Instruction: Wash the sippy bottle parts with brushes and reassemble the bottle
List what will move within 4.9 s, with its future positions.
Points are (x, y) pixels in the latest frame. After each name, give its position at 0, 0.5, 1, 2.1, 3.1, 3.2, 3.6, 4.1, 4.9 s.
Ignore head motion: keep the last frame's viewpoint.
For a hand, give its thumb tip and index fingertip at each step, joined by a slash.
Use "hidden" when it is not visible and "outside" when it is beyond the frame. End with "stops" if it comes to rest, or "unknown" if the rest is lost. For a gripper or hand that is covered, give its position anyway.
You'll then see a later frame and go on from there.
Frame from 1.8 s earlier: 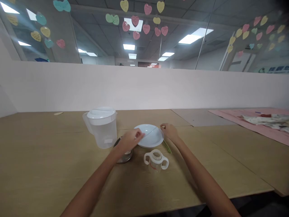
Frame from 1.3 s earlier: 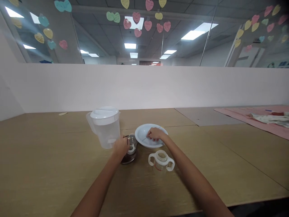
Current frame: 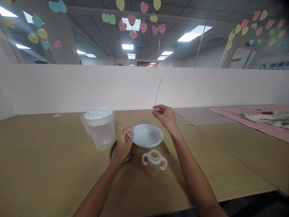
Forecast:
thin wire straw brush: (158, 92) (140, 126) (147, 122) (152, 124) (137, 134) (137, 133) hidden hidden (146, 133)
clear silicone spout: (131, 133) (138, 138) (138, 140) (138, 139) (136, 139) (135, 138) (134, 136) (135, 140) (136, 139)
left hand: (132, 133)/(134, 132) (140, 140)/(142, 140) (140, 141)/(142, 140) (139, 140)/(142, 140) (137, 139)/(140, 143) (136, 139)/(139, 141) (136, 137)/(139, 140) (136, 140)/(139, 144) (138, 141)/(140, 146)
right hand: (153, 112)/(152, 110) (139, 134)/(138, 135) (141, 135)/(139, 136) (143, 137)/(142, 138) (135, 128)/(139, 136) (134, 129)/(139, 136) (134, 134)/(137, 139) (133, 133)/(137, 140) (151, 125)/(152, 118)

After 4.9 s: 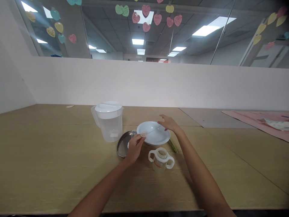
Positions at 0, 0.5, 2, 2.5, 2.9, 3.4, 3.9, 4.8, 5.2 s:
clear sippy bottle with white handles: (160, 159) (160, 159) (153, 149) (152, 152) stops
clear silicone spout: (144, 134) (142, 133) (148, 121) (149, 140) (153, 143) stops
white screw collar ring: hidden hidden (131, 145) (132, 139) (132, 135) (133, 129) (140, 129) (138, 137) (140, 134)
left hand: (145, 137)/(147, 142) (145, 136)/(145, 140) (158, 152)/(151, 135) (134, 141)/(133, 135) (134, 143)/(137, 135) (130, 130)/(127, 127) (137, 133)/(134, 127) (135, 136)/(136, 135) (137, 135)/(138, 130)
right hand: (158, 122)/(160, 115) (146, 136)/(142, 136) (149, 124)/(150, 129) (152, 142)/(157, 145) (157, 138)/(151, 134) (151, 131)/(148, 127) (139, 136)/(136, 125) (140, 140)/(136, 135) (142, 136)/(139, 130)

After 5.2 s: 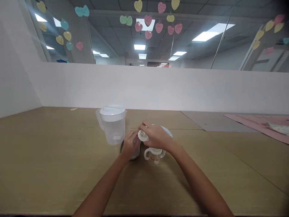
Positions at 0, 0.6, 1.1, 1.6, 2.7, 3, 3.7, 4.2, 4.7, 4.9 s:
white screw collar ring: (143, 136) (153, 129) (156, 144) (157, 146) (157, 147) stops
clear dome cap: (138, 138) (138, 138) (138, 138) (138, 138) (138, 138) (138, 138) (137, 138) (137, 139) (146, 133) (149, 136)
left hand: (140, 136)/(141, 132) (159, 154)/(154, 139) (161, 157)/(154, 138) (161, 155)/(156, 146) (160, 156)/(155, 142) (161, 156)/(154, 142) (144, 140)/(144, 134) (138, 141)/(136, 137) (143, 139)/(138, 131) (149, 146)/(143, 135)
right hand: (145, 138)/(141, 132) (150, 134)/(149, 129) (158, 146)/(155, 141) (158, 143)/(153, 143) (155, 139)/(153, 140) (155, 140)/(153, 140) (153, 139)/(154, 140) (153, 140)/(155, 140) (148, 139)/(143, 127) (153, 141)/(140, 132)

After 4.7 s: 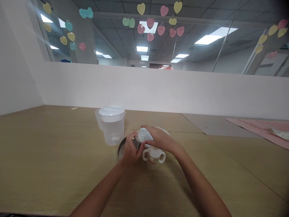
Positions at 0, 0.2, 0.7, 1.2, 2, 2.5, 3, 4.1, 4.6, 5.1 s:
clear dome cap: (144, 136) (147, 140) (161, 140) (153, 150) (152, 150) (152, 149) (153, 149) (155, 145) (154, 145) (156, 141)
left hand: (141, 142)/(136, 133) (147, 149)/(141, 137) (160, 162)/(152, 139) (159, 158)/(149, 136) (162, 162)/(152, 139) (161, 162)/(152, 139) (161, 163)/(152, 139) (158, 157)/(155, 147) (161, 163)/(155, 150) (161, 162)/(157, 146)
right hand: (147, 142)/(142, 129) (151, 144)/(138, 134) (160, 149)/(153, 139) (157, 157)/(150, 146) (156, 157)/(149, 147) (155, 157)/(152, 145) (154, 158)/(152, 145) (157, 155)/(153, 141) (151, 152)/(149, 141) (153, 142)/(152, 136)

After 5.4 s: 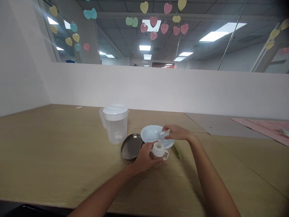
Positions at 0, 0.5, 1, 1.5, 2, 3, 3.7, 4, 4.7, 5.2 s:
clear silicone spout: (159, 145) (159, 144) (158, 145) (158, 145) (162, 128) (156, 129) hidden hidden hidden hidden
white screw collar ring: (158, 150) (158, 150) (157, 151) (159, 150) (161, 133) (154, 132) (170, 127) (164, 142) (161, 136) (158, 131)
clear dome cap: (164, 134) (160, 135) hidden hidden hidden hidden (156, 138) stops
left hand: (164, 161)/(159, 143) (164, 161)/(159, 143) (162, 160)/(157, 145) (163, 162)/(156, 141) (163, 162)/(156, 141) (151, 145)/(154, 142) (152, 145)/(155, 144) (153, 146)/(155, 145) (154, 148)/(155, 145) (156, 153)/(151, 137)
right hand: (165, 137)/(162, 131) (161, 141)/(158, 137) (160, 154)/(154, 145) (157, 144)/(160, 144) (164, 129)/(160, 128) (158, 127)/(156, 127) (172, 120)/(168, 118) (154, 133)/(150, 128) (164, 133)/(164, 133) (160, 126)/(153, 121)

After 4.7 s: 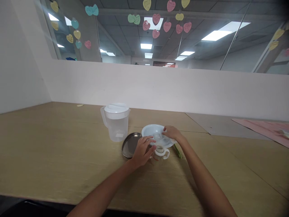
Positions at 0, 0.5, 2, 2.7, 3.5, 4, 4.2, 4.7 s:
white screw collar ring: (163, 135) (160, 130) (145, 134) (152, 133) (152, 137) stops
clear pitcher with white lid: (117, 122) (117, 122) (117, 122) (117, 122) (117, 121) (123, 118) (130, 120) (133, 122)
left hand: (155, 146)/(157, 144) (158, 152)/(152, 135) (148, 138)/(144, 131) (146, 136)/(135, 125) (126, 127)/(106, 123) (130, 127)/(114, 119) (135, 130)/(125, 119) (138, 132)/(131, 120)
right hand: (165, 132)/(164, 132) (162, 125)/(154, 120) (162, 137)/(161, 134) (152, 137)/(150, 130) (155, 130)/(154, 125) (187, 140)/(186, 139) (185, 140)/(183, 140) (185, 139)/(183, 140)

